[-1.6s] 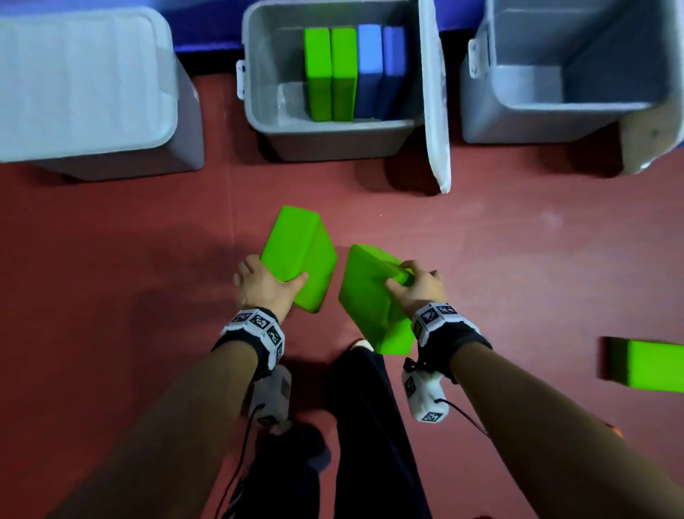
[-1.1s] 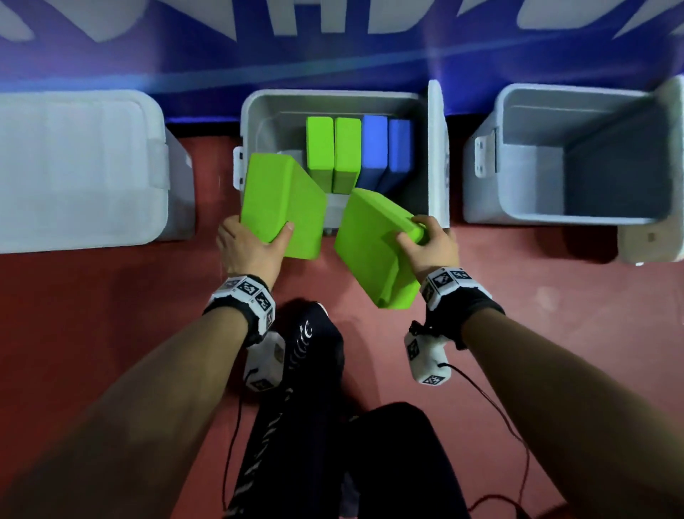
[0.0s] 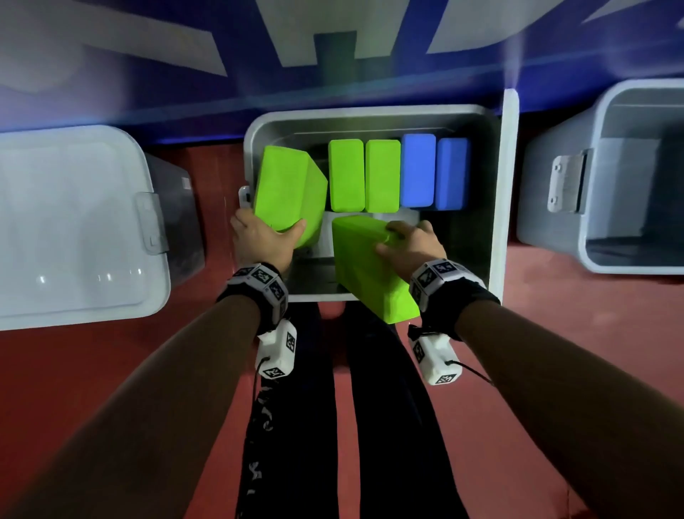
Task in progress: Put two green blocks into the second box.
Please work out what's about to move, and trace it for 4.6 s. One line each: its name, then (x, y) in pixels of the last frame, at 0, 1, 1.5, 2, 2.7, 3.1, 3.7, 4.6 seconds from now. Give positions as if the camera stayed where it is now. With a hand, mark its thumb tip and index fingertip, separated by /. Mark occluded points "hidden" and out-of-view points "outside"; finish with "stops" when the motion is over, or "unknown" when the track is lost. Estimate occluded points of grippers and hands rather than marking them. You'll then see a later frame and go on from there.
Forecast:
green foam block: (290, 193) (313, 170) (312, 174) (313, 173) (318, 171) (318, 174) (318, 169) (310, 165)
green foam block: (373, 265) (355, 243) (351, 245) (327, 245) (315, 241) (319, 242) (323, 242) (345, 250)
left hand: (305, 219)/(253, 217) (332, 193)/(292, 183) (331, 194)/(292, 190) (318, 195)/(305, 203) (317, 199)/(307, 189) (320, 203)/(309, 192) (323, 209)/(310, 193) (386, 205)/(416, 163)
right hand: (375, 245)/(388, 225) (348, 227)/(382, 202) (347, 241)/(378, 203) (314, 234)/(344, 197) (310, 231)/(336, 192) (318, 232)/(336, 194) (320, 232)/(335, 191) (454, 178)/(441, 204)

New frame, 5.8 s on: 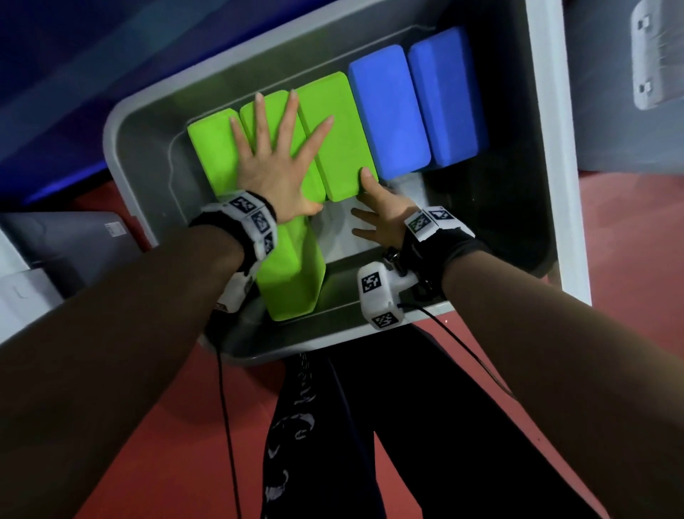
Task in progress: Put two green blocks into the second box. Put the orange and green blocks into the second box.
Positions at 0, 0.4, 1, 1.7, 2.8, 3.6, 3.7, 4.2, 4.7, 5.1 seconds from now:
left hand: (329, 211)/(324, 112) (359, 229)/(365, 138) (482, 495)/(555, 451) outside outside outside outside outside outside outside
right hand: (356, 174)/(358, 186) (403, 223)/(405, 232) outside/(535, 490) outside outside outside outside outside outside outside

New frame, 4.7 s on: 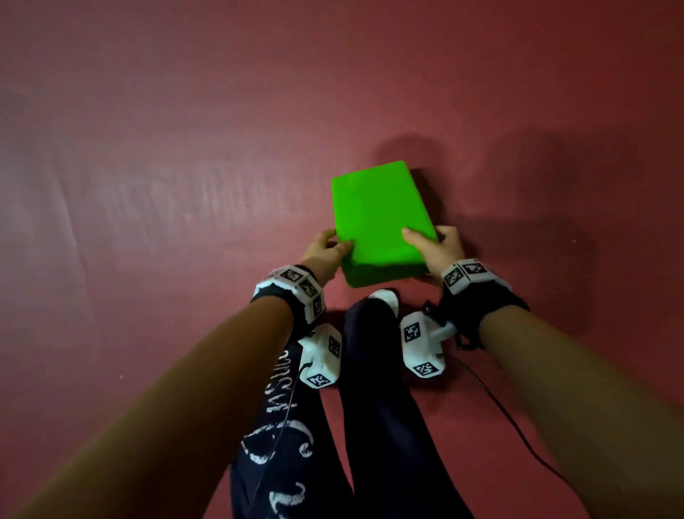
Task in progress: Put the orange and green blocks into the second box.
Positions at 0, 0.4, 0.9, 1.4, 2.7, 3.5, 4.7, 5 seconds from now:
green foam block: (383, 223) (239, 249) (24, 370) outside outside outside outside outside
left hand: (351, 243)/(340, 233) (176, 299)/(172, 287) outside outside outside outside outside outside
right hand: (403, 233)/(426, 235) (233, 253)/(272, 213) outside/(2, 325) outside outside outside outside outside

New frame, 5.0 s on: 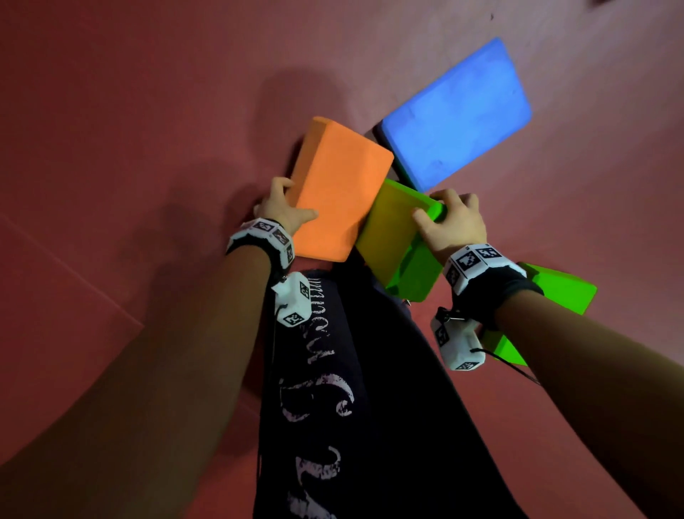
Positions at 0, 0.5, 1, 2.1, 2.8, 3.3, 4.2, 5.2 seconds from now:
green foam block: (401, 240) (403, 258) (379, 74) hidden hidden hidden hidden hidden
orange foam block: (337, 189) (317, 210) (142, 14) hidden hidden hidden hidden hidden
left hand: (316, 213)/(289, 189) (311, 226)/(273, 192) (143, 39)/outside unknown
right hand: (415, 210)/(430, 200) (413, 240)/(432, 218) (385, 13)/outside unknown

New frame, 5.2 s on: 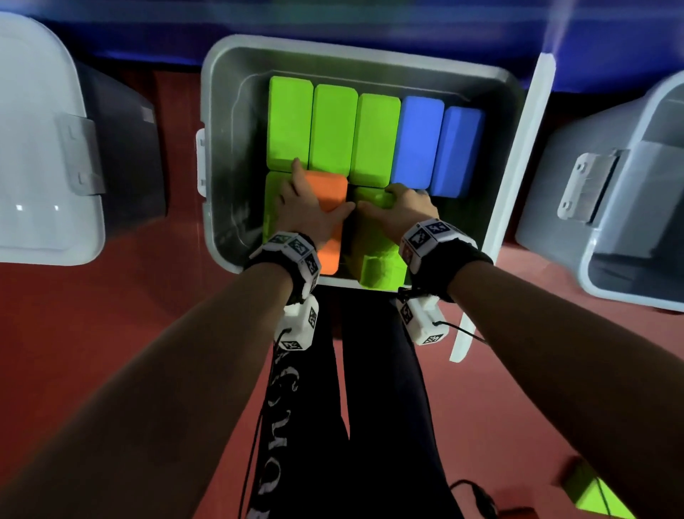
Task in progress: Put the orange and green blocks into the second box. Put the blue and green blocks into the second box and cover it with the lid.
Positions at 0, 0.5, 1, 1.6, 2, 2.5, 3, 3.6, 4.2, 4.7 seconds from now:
green foam block: (378, 240) (365, 232) (369, 224) (360, 230) (360, 230) (360, 230) (360, 230) (360, 230) hidden hidden
left hand: (349, 201)/(292, 160) (330, 195)/(305, 164) (344, 198)/(317, 167) (333, 195)/(320, 148) (333, 191)/(321, 146) (327, 215)/(323, 151) (336, 236)/(333, 203) (460, 436)/(487, 405) outside outside
right hand: (358, 202)/(388, 188) (355, 193)/(378, 174) (359, 187)/(379, 157) (346, 179)/(356, 150) (333, 178)/(353, 145) (363, 199)/(366, 153) (395, 291)/(416, 264) (464, 478)/(489, 461) outside outside

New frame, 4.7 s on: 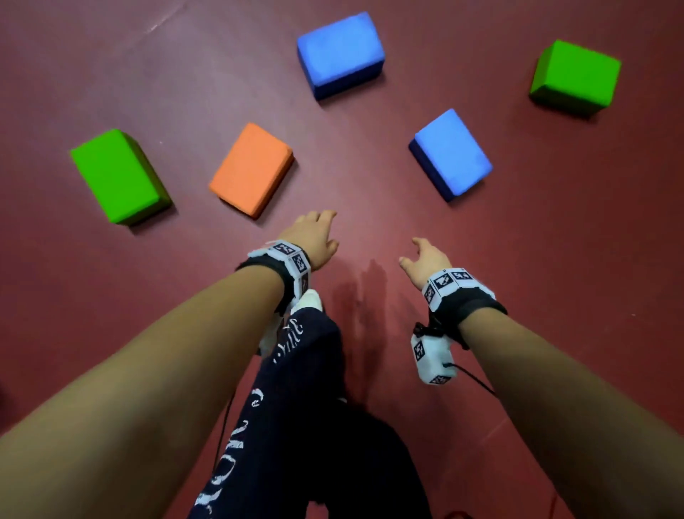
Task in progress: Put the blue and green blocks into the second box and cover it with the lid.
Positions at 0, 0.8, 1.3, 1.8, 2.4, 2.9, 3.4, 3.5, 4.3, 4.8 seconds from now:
blue foam block: (451, 154) (451, 154) (450, 151) (434, 170) (471, 130) (516, 45) (527, 52) (527, 52) (512, 72) (436, 121)
green foam block: (575, 78) (575, 78) (575, 78) (575, 78) (575, 78) (575, 78) (577, 79) (578, 79) (610, 31) (524, 62)
left hand: (333, 241)/(331, 211) (446, 145)/(429, 134) (449, 123)/(434, 113) (445, 135)/(420, 132) (516, 90)/(478, 77) (576, 16)/(541, 7) (598, 21)/(560, 25) (598, 22)/(561, 25) (575, 35)/(537, 38) (487, 82)/(446, 97)
right hand: (400, 259)/(413, 240) (530, 183)/(532, 183) (514, 124)/(514, 128) (495, 135)/(493, 138) (570, 99)/(565, 103) (631, 69)/(629, 76) (607, 88)/(607, 101) (606, 86)/(603, 99) (618, 35)/(634, 28) (531, 50)/(553, 42)

